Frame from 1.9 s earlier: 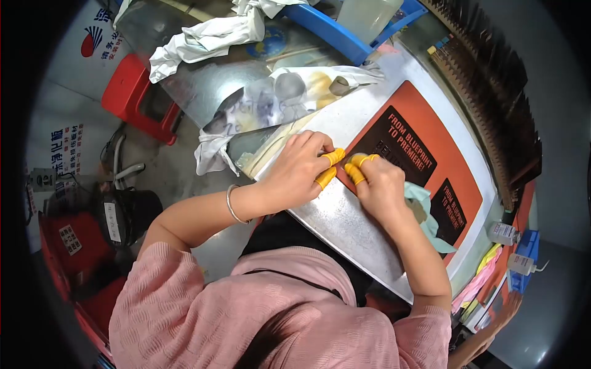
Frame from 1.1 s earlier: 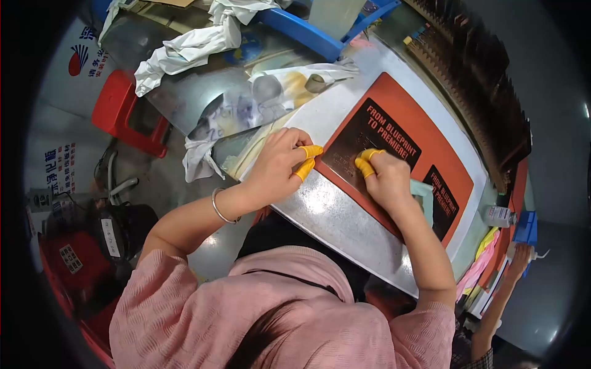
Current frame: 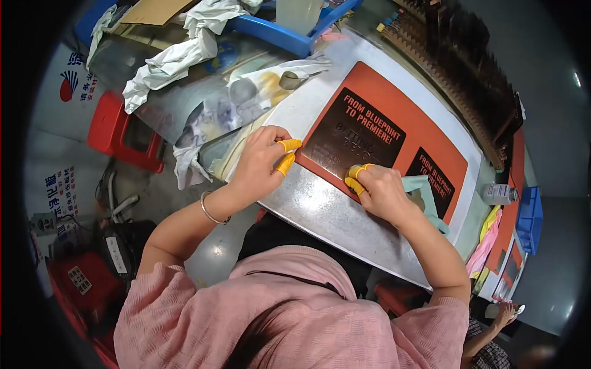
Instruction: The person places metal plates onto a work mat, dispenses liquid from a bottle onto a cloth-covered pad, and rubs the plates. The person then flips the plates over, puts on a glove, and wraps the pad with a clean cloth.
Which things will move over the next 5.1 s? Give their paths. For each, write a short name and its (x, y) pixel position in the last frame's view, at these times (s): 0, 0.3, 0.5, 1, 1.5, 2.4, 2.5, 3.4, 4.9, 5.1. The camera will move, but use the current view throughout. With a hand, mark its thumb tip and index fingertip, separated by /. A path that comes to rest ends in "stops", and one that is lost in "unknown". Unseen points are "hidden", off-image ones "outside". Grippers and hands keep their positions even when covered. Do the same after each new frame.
pad wrapped in green cloth: (386, 186) (392, 180) (390, 190) (397, 196) (403, 196) (491, 229) (486, 225) (428, 209) (438, 224) (440, 223)
left hand: (284, 158)/(296, 146) (284, 161)/(297, 147) (285, 157)/(296, 144) (285, 159)/(297, 146) (287, 157)/(298, 144) (318, 99)/(326, 89) (325, 96)/(334, 85) (319, 99)/(332, 89) stops
right hand: (356, 177)/(359, 172) (363, 175)/(365, 171) (360, 189)/(362, 184) (373, 195)/(374, 191) (371, 194)/(375, 188) (486, 223)/(491, 220) (471, 208)/(477, 206) (406, 200)/(411, 200) (421, 215)/(423, 215) (421, 215)/(423, 214)

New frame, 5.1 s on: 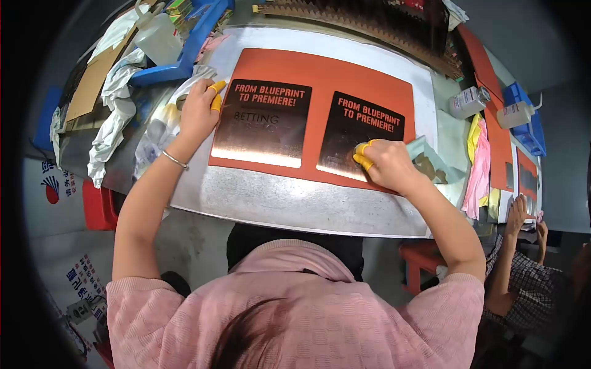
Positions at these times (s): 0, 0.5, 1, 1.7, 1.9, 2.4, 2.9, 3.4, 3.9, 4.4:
pad wrapped in green cloth: (392, 160) (399, 158) (404, 165) (409, 167) (410, 172) (414, 172) (421, 174) (398, 215) (330, 82) outside
left hand: (214, 102)/(218, 90) (214, 100)/(220, 86) (214, 100)/(220, 87) (213, 100)/(220, 86) (213, 99)/(218, 86) (214, 99)/(219, 86) (213, 100)/(219, 86) (213, 100)/(218, 84) (148, 67)/(131, 54) (168, 43)/(145, 43)
right hand: (364, 160)/(367, 158) (373, 157)/(374, 154) (379, 164)/(380, 160) (384, 168)/(386, 165) (387, 171)/(388, 170) (393, 173)/(394, 170) (399, 175)/(398, 170) (373, 227)/(374, 222) (321, 52)/(317, 54) outside

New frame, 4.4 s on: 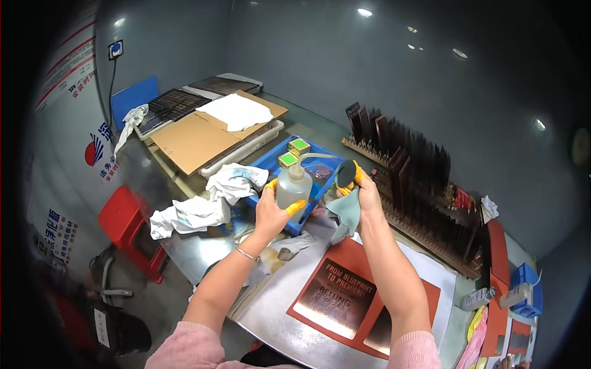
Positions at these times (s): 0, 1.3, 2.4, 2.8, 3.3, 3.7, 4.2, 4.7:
pad wrapped in green cloth: (345, 191) (358, 211) (352, 286) (352, 286) (356, 288) (364, 286) (369, 287) (373, 291)
left hand: (302, 204)/(281, 183) (298, 205)/(274, 179) (314, 266)/(325, 256) stops
right hand: (353, 168)/(345, 165) (359, 172)/(352, 172) (326, 281)/(329, 279) (325, 286)/(330, 285) (333, 286)/(337, 285) (338, 284)/(344, 283) (344, 282)/(348, 281) (348, 289)/(351, 287)

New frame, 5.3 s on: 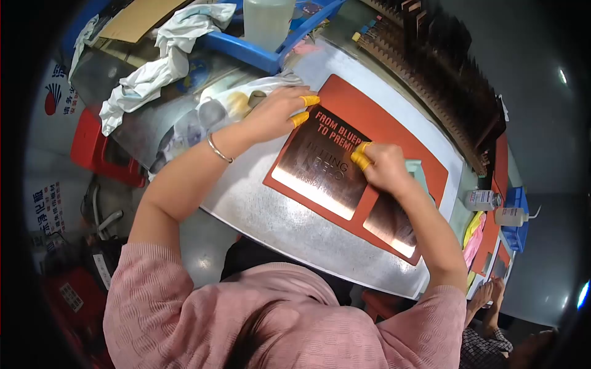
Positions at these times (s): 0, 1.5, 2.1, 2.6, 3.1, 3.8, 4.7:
pad wrapped in green cloth: (386, 165) (360, 147) (385, 182) (371, 147) (334, 212) (406, 161) (337, 1)
left hand: (301, 115)/(315, 101) (287, 111)/(314, 100) (287, 112)/(314, 100) (290, 115)/(313, 103) (288, 112)/(313, 102) (288, 112)/(314, 97) (281, 30)/(252, 7)
right hand: (357, 158)/(361, 157) (328, 138)/(328, 136) (348, 174)/(355, 172) (341, 132)/(349, 134) (288, 246)/(291, 242) (403, 136)/(403, 138) outside

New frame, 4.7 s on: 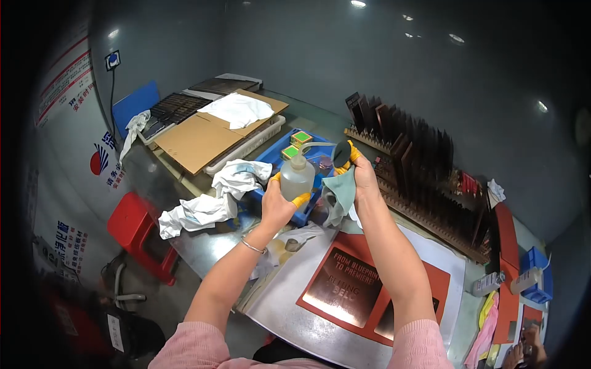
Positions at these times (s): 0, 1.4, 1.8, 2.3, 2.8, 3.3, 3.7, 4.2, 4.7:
pad wrapped in green cloth: (341, 173) (467, 291) (424, 300) (421, 302) (419, 309) (422, 311) (428, 312) (430, 316) (432, 321)
left hand: (307, 196)/(286, 176) (317, 246)/(321, 229) (324, 252)/(333, 243) (317, 254)/(327, 246) (317, 253)/(327, 246) (315, 252)/(326, 245) (316, 252)/(326, 245) (319, 251)/(328, 244) (314, 252)/(325, 244)
right hand: (351, 145)/(340, 146) (460, 281)/(458, 282) (407, 291)/(413, 289) (405, 293)/(409, 293) (399, 306)/(402, 305) (407, 310)/(406, 309) (410, 316)/(411, 315) (412, 318)/(414, 316) (412, 323)/(417, 322)

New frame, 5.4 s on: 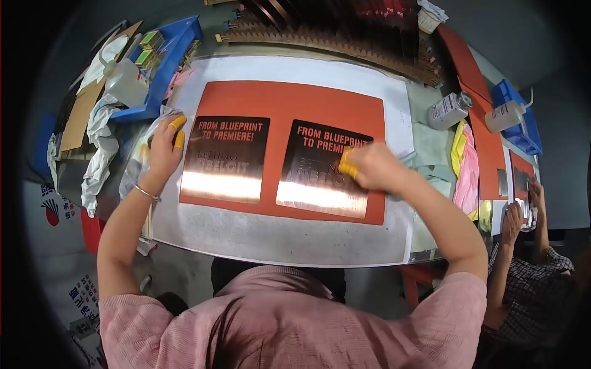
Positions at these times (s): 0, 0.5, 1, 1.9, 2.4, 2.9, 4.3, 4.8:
pad wrapped in green cloth: (380, 167) (399, 179) (387, 168) (367, 152) (332, 213) (358, 266) (246, 242) (173, 264)
left hand: (177, 135)/(182, 120) (179, 133)/(184, 119) (178, 133)/(184, 119) (177, 135)/(182, 120) (176, 136)/(181, 120) (176, 135)/(180, 119) (247, 249)/(247, 209) (160, 255)/(184, 229)
right hand: (355, 166)/(354, 161) (373, 173)/(377, 172) (363, 162)/(366, 161) (345, 145)/(349, 143) (300, 219)/(302, 217) (351, 250)/(354, 251) (252, 236)/(251, 220) (173, 264)/(162, 246)

